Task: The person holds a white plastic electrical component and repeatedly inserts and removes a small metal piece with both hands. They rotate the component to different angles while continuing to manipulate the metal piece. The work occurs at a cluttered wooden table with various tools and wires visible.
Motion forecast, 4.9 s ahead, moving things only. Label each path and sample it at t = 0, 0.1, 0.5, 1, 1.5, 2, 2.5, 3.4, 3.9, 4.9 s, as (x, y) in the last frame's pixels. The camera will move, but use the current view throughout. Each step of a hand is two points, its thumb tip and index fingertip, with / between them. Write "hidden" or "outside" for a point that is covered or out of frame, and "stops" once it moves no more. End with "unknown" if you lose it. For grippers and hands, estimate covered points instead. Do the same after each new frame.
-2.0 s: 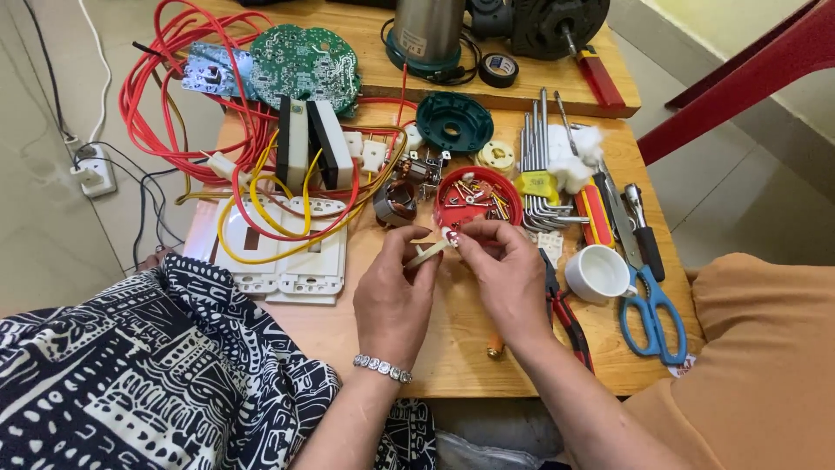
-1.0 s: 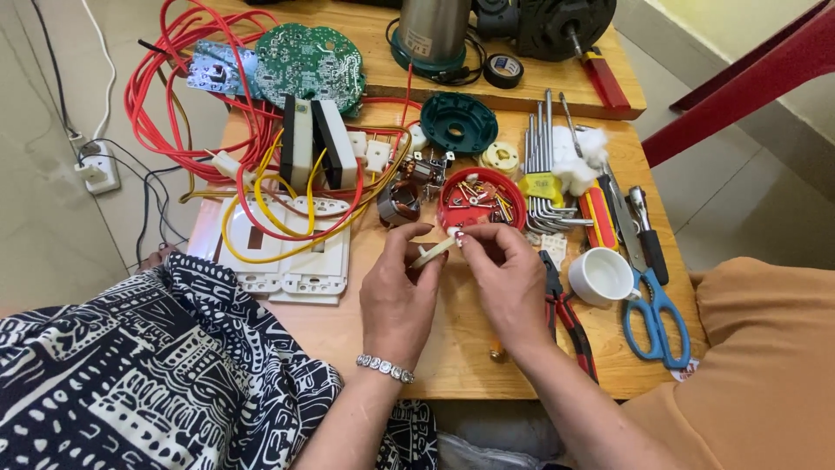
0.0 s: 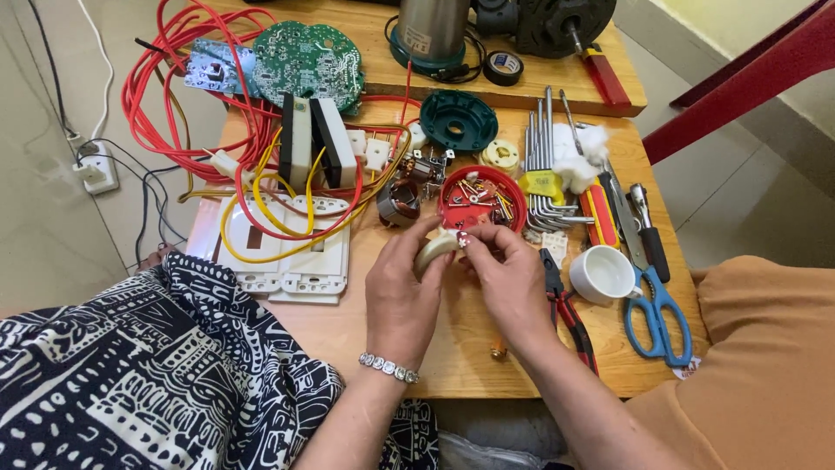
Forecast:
small white cotton wad: (455, 235) (451, 234) (448, 238) (442, 239) (432, 238) (444, 231) (435, 231) (432, 235) (441, 230) (443, 228)
left hand: (451, 259)/(440, 217) (449, 264)/(442, 226) (444, 256)/(429, 237) (443, 259)/(434, 245) (437, 256)/(430, 246) (439, 254)/(430, 244) (433, 253)/(427, 241) (436, 254)/(432, 242) (440, 256)/(434, 238) (440, 255)/(434, 234)
right hand: (463, 244)/(458, 236) (461, 243)/(455, 235) (456, 248)/(454, 241) (448, 248)/(445, 240) (438, 251)/(433, 239) (456, 246)/(449, 235) (446, 245)/(439, 236) (440, 248)/(437, 236) (452, 244)/(445, 233) (454, 242)/(448, 232)

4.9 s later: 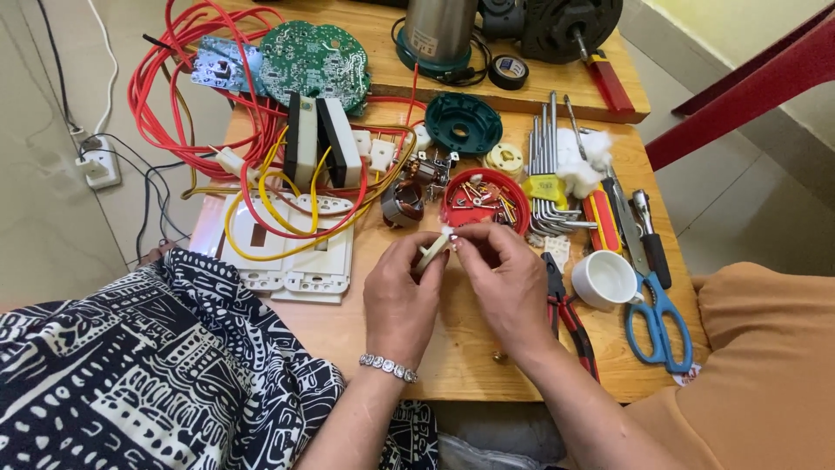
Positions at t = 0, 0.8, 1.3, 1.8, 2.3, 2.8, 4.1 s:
left hand: (444, 258)/(439, 237) (445, 258)/(435, 221) (442, 261)/(433, 231) (446, 258)/(444, 243) (448, 256)/(436, 222) (451, 257)/(437, 225) (444, 250)/(418, 213)

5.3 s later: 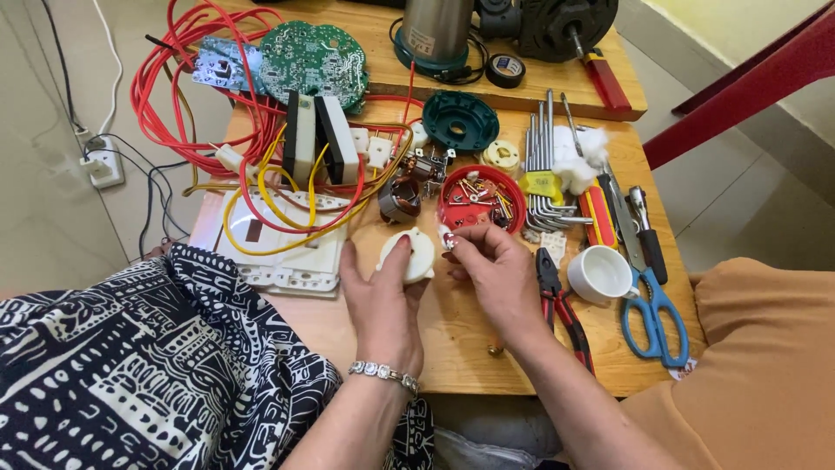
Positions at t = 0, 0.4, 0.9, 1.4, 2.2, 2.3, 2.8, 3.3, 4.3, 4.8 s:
round white plastic disc component: (407, 256) (415, 264) (382, 253) (382, 254) (421, 266) (422, 259) (434, 250) stops
white socket faceplate: (312, 244) (285, 239) (238, 234) (239, 234) (245, 239) stops
white faceplate with rectangular window: (248, 238) (232, 231) (211, 226) (212, 226) hidden hidden hidden hidden hidden hidden
left hand: (407, 236)/(348, 245) (415, 256)/(326, 243) (381, 245)/(293, 240) (386, 249)/(303, 240) (421, 257)/(391, 234) (423, 252)/(406, 223) (440, 265)/(428, 214) (440, 261)/(437, 244) stops

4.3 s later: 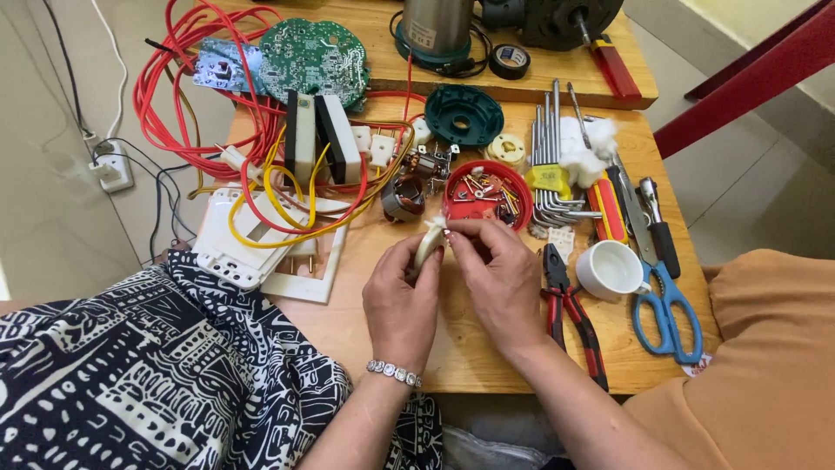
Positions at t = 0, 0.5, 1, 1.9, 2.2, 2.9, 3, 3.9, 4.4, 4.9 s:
small white cotton wad: (437, 223) (451, 225) (436, 224) (463, 218) (455, 227) (451, 225) (446, 227) (452, 224) (445, 226) (454, 223)
right hand: (451, 236)/(443, 226) (462, 238)/(457, 231) (446, 244)/(438, 230) (473, 226)/(462, 208) (460, 232)/(458, 225) (459, 234)/(456, 230) (453, 237)/(452, 231) (459, 236)/(460, 234) (451, 237)/(455, 235) (459, 237)/(461, 235)

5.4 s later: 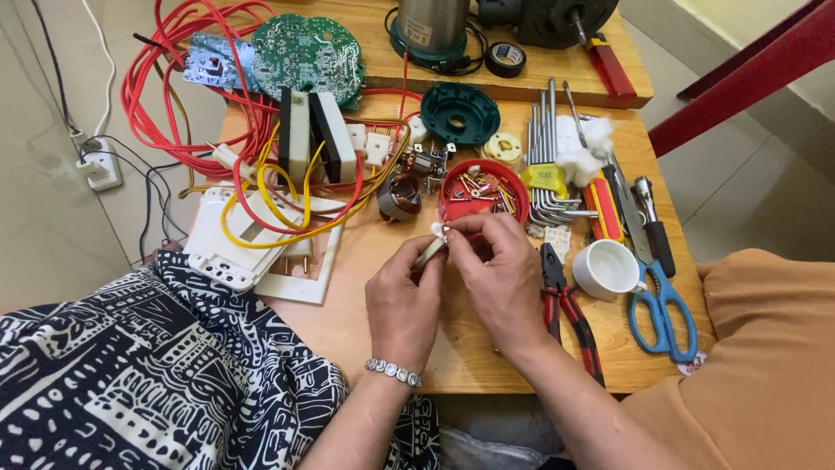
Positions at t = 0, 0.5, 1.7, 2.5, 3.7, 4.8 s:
small white cotton wad: (438, 228) (452, 226) (460, 218) (459, 226) (460, 225) (449, 221)
left hand: (438, 258)/(441, 242) (439, 256)/(439, 239) (436, 256)/(430, 221) (437, 256)/(438, 240) stops
right hand: (449, 237)/(449, 228) (462, 237)/(462, 231) (468, 231)/(466, 220) (468, 228)/(464, 222) (468, 233)/(469, 223) (460, 234)/(454, 222)

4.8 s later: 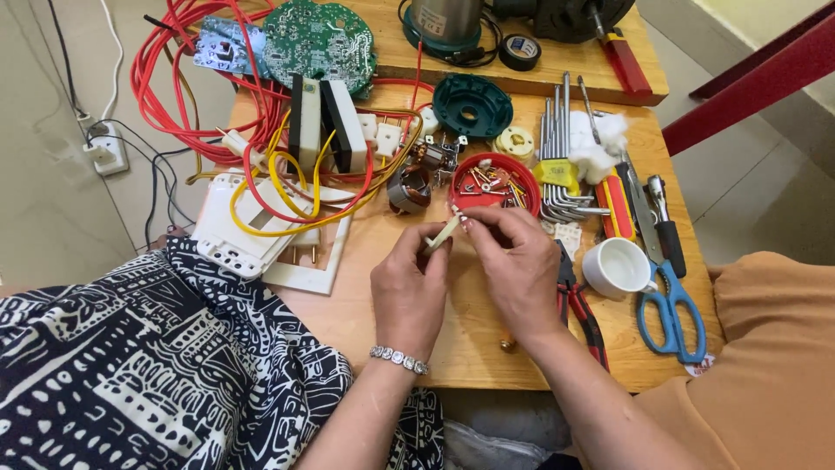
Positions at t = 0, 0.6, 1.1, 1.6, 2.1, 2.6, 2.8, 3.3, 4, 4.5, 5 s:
round white plastic disc component: (444, 234) (436, 240) (436, 237) (445, 237) (440, 235) (430, 244) (436, 240) (433, 241) (435, 244) (438, 237) (431, 244)
small white cotton wad: (458, 213) (447, 226) (449, 222) (464, 215) (456, 214) (442, 228) (452, 221) (449, 221) (446, 224) (455, 222) (441, 228)
right hand: (469, 226)/(463, 215) (454, 233)/(449, 218) (458, 234)/(452, 218) (475, 221)/(475, 209) (463, 226)/(462, 220) (449, 236)/(447, 224) (462, 233)/(459, 223) (461, 233)/(459, 224) (455, 235)/(451, 225) (467, 232)/(460, 223) (451, 238)/(446, 226)

